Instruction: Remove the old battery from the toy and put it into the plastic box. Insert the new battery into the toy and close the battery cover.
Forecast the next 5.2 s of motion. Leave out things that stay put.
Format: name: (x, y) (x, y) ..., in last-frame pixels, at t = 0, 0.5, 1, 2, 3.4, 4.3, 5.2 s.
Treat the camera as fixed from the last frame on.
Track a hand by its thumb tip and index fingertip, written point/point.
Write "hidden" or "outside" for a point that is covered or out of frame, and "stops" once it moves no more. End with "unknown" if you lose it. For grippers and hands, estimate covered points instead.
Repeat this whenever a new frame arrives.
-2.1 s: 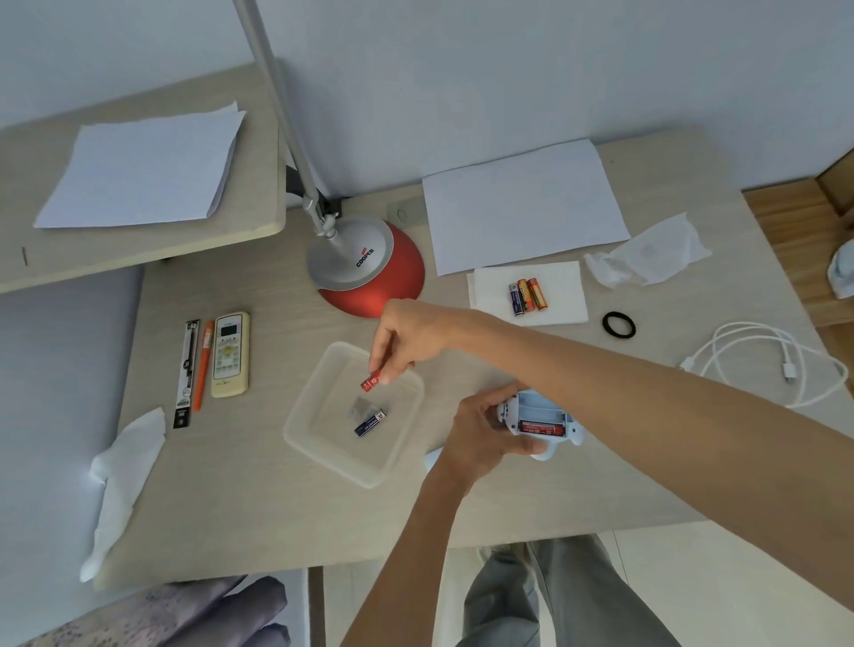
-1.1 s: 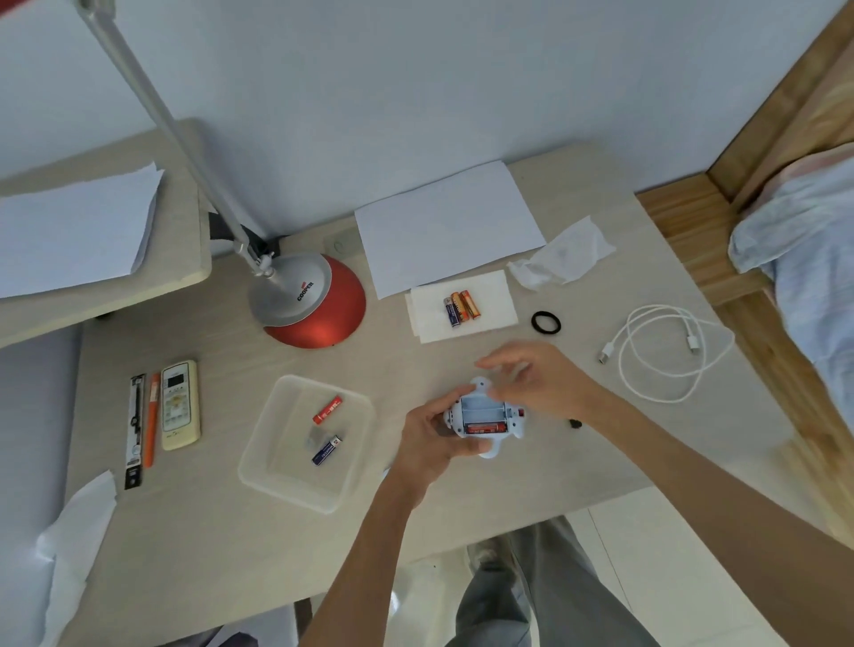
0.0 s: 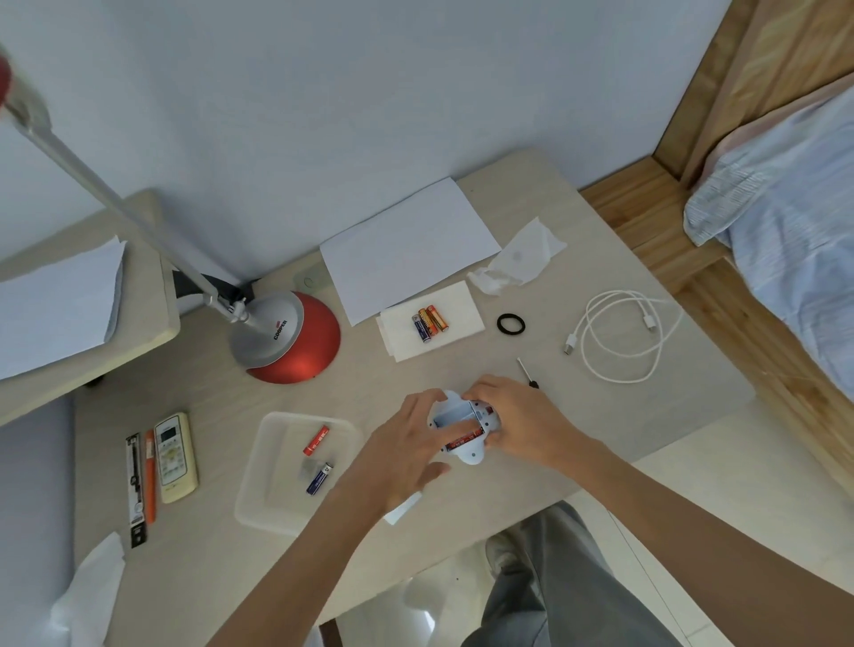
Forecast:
red battery: (463, 438) (462, 438) (465, 436) (463, 440) (449, 423) (296, 467) (278, 473)
left hand: (449, 461)/(473, 416) (450, 449)/(480, 420) (436, 448)/(464, 417) (453, 446)/(480, 416) (450, 429)/(448, 421) (297, 474)/(299, 477) (424, 358)/(403, 333)

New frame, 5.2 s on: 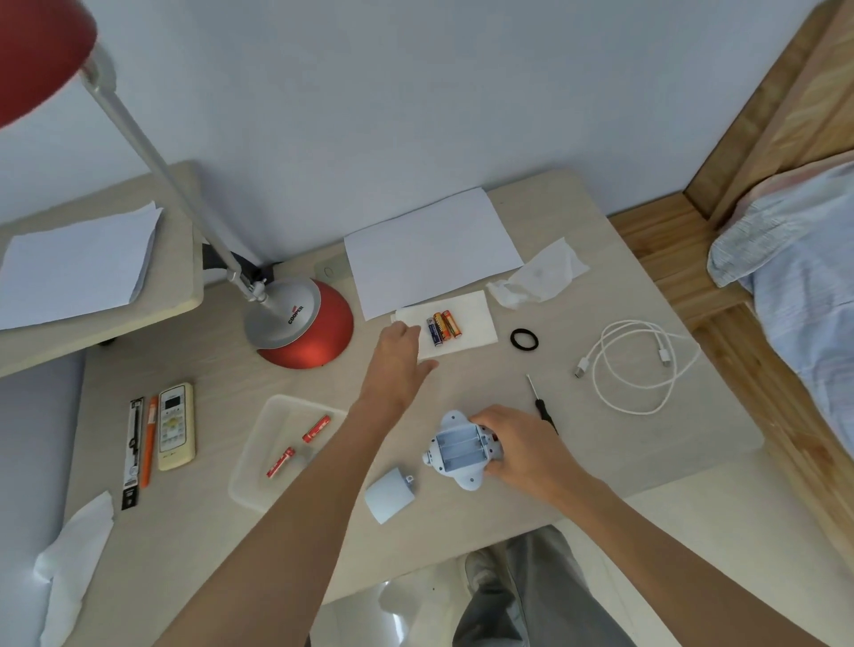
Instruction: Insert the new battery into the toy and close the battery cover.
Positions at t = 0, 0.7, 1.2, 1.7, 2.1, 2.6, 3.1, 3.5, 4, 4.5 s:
dark blue battery: (434, 331) (414, 346) (452, 415) (449, 436) (454, 432) (457, 431) (456, 435) (451, 435) (454, 439) (454, 443)
left hand: (433, 361)/(416, 334) (413, 365)/(415, 340) (445, 428)/(452, 405) (449, 435)/(457, 426) (456, 438)/(471, 420) (475, 440)/(466, 417) (469, 435)/(462, 417) (465, 436)/(458, 417) (463, 438)/(457, 419) (445, 349)/(420, 310)
right hand: (481, 460)/(476, 426) (482, 458)/(473, 424) (482, 456)/(474, 425) (482, 453)/(472, 425) (479, 457)/(473, 426) (482, 464)/(475, 429) (486, 466)/(475, 432) (477, 465)/(469, 428) (475, 478)/(468, 432) (475, 481)/(468, 435)

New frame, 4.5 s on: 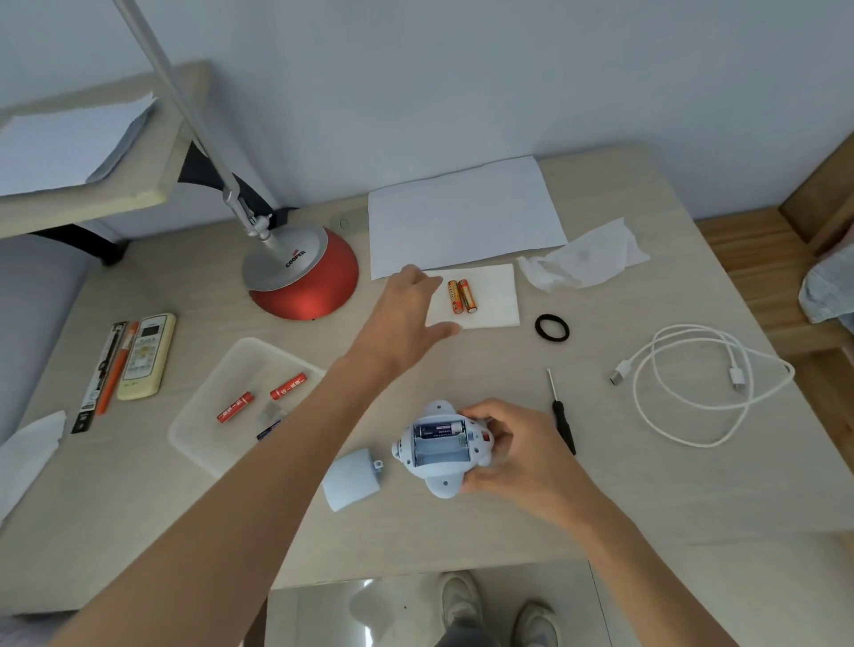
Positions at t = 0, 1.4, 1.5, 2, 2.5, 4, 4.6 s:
orange and gold battery: (455, 296) (432, 434) (435, 439) (446, 442) (439, 445) (440, 443) hidden
orange and gold battery: (467, 295) (467, 295) (467, 295) (467, 295) (467, 295) (431, 376) (438, 445)
left hand: (453, 323)/(433, 275) (435, 436)/(440, 431) (438, 445)/(440, 433) (444, 453)/(444, 439) (453, 368)/(445, 340) (439, 387)/(426, 366) (448, 453)/(444, 435)

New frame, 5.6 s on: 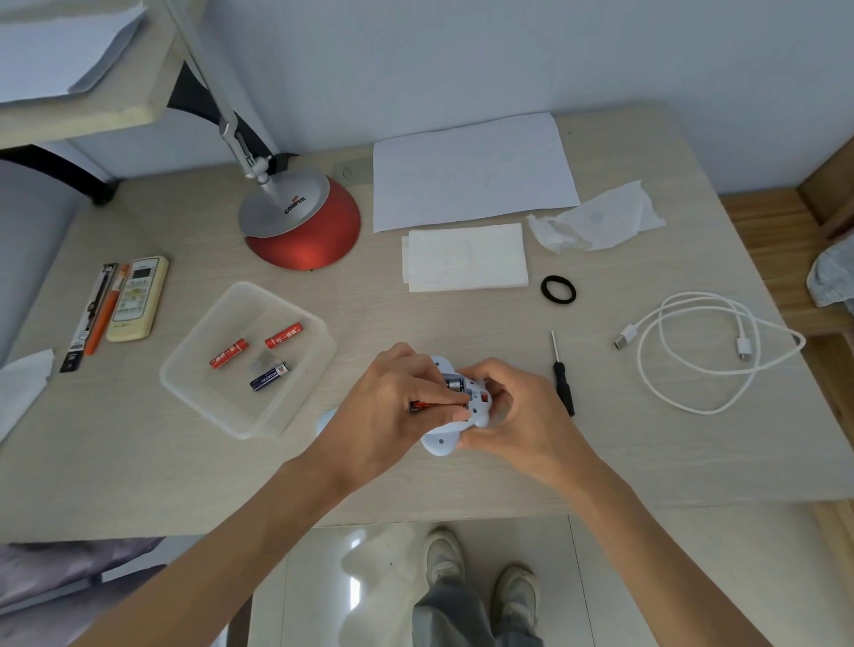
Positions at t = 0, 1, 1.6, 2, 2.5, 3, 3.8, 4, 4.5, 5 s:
dark blue battery: (451, 383) (423, 392) (433, 392) (436, 387) (437, 388) (449, 387) hidden hidden hidden hidden
orange and gold battery: (422, 406) (439, 415) (438, 418) (437, 415) (438, 418) (440, 416) hidden hidden hidden hidden
light blue battery cover: (324, 422) (324, 422) (324, 422) (324, 422) (347, 420) (394, 377) (436, 394) (432, 394) (429, 396) (413, 400)
left hand: (466, 408)/(472, 401) (466, 414)/(461, 392) (457, 418)/(455, 387) (406, 396)/(390, 332) (362, 445)/(353, 395) (421, 404)/(416, 343) (450, 424)/(447, 372) (449, 427)/(443, 370) (434, 440)/(425, 371) (434, 438)/(423, 370)

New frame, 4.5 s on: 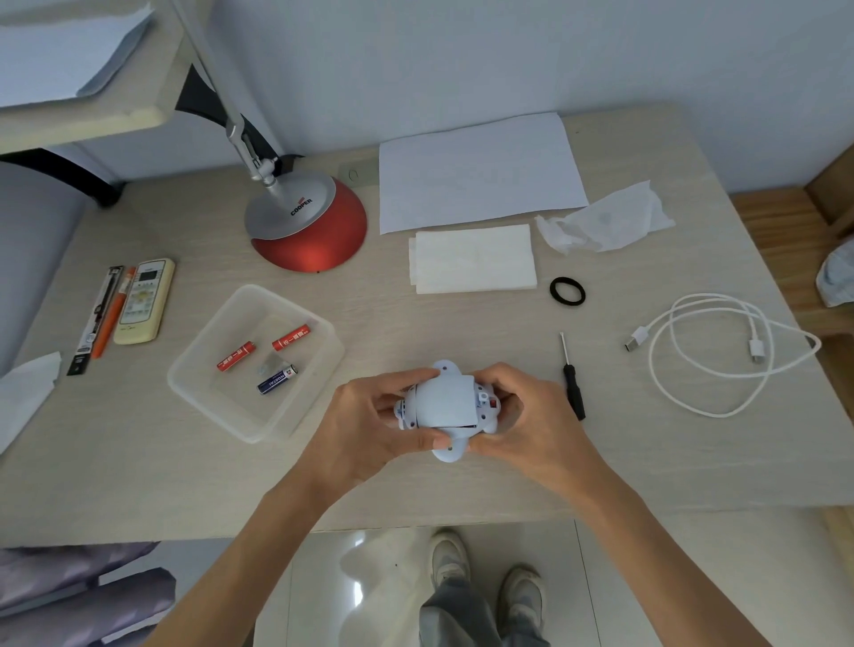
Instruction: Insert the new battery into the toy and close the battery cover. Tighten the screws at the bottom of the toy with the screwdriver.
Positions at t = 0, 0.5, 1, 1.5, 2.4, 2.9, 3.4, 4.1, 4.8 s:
light blue battery cover: (444, 402) (425, 407) (417, 407) (420, 409) (431, 413) (418, 436) (409, 442) (402, 441) (400, 441)
small black-handled screwdriver: (571, 378) (571, 378) (571, 378) (571, 378) (571, 373) (585, 363) (517, 361) (503, 371) (502, 371)
right hand: (455, 444)/(473, 400) (465, 429)/(457, 391) (453, 377)/(458, 395) (458, 388)/(459, 393) (568, 386)/(593, 396) (583, 359)/(586, 355) (521, 366)/(507, 358) (513, 368)/(500, 365) (510, 364)/(499, 360)

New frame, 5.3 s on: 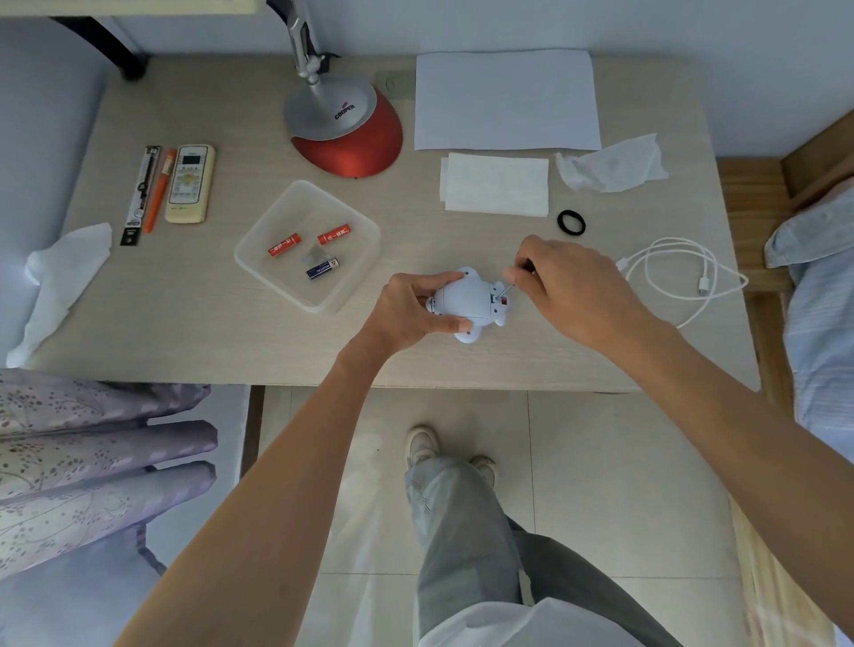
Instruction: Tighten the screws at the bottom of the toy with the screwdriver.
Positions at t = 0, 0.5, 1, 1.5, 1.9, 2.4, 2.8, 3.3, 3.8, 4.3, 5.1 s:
small black-handled screwdriver: (522, 273) (516, 279) (518, 275) (521, 278) (519, 280) (519, 283) (516, 284) (516, 282) (519, 278) (513, 283) (561, 276)
right hand: (512, 264)/(531, 268) (516, 279)/(525, 278) (500, 277)/(513, 269) (511, 283)/(538, 285) (511, 275)/(561, 289) (513, 294)/(526, 290) (514, 293)/(534, 289) (506, 282)/(549, 288) (502, 281)/(547, 284) (530, 286)/(517, 284) (558, 279)/(561, 285)

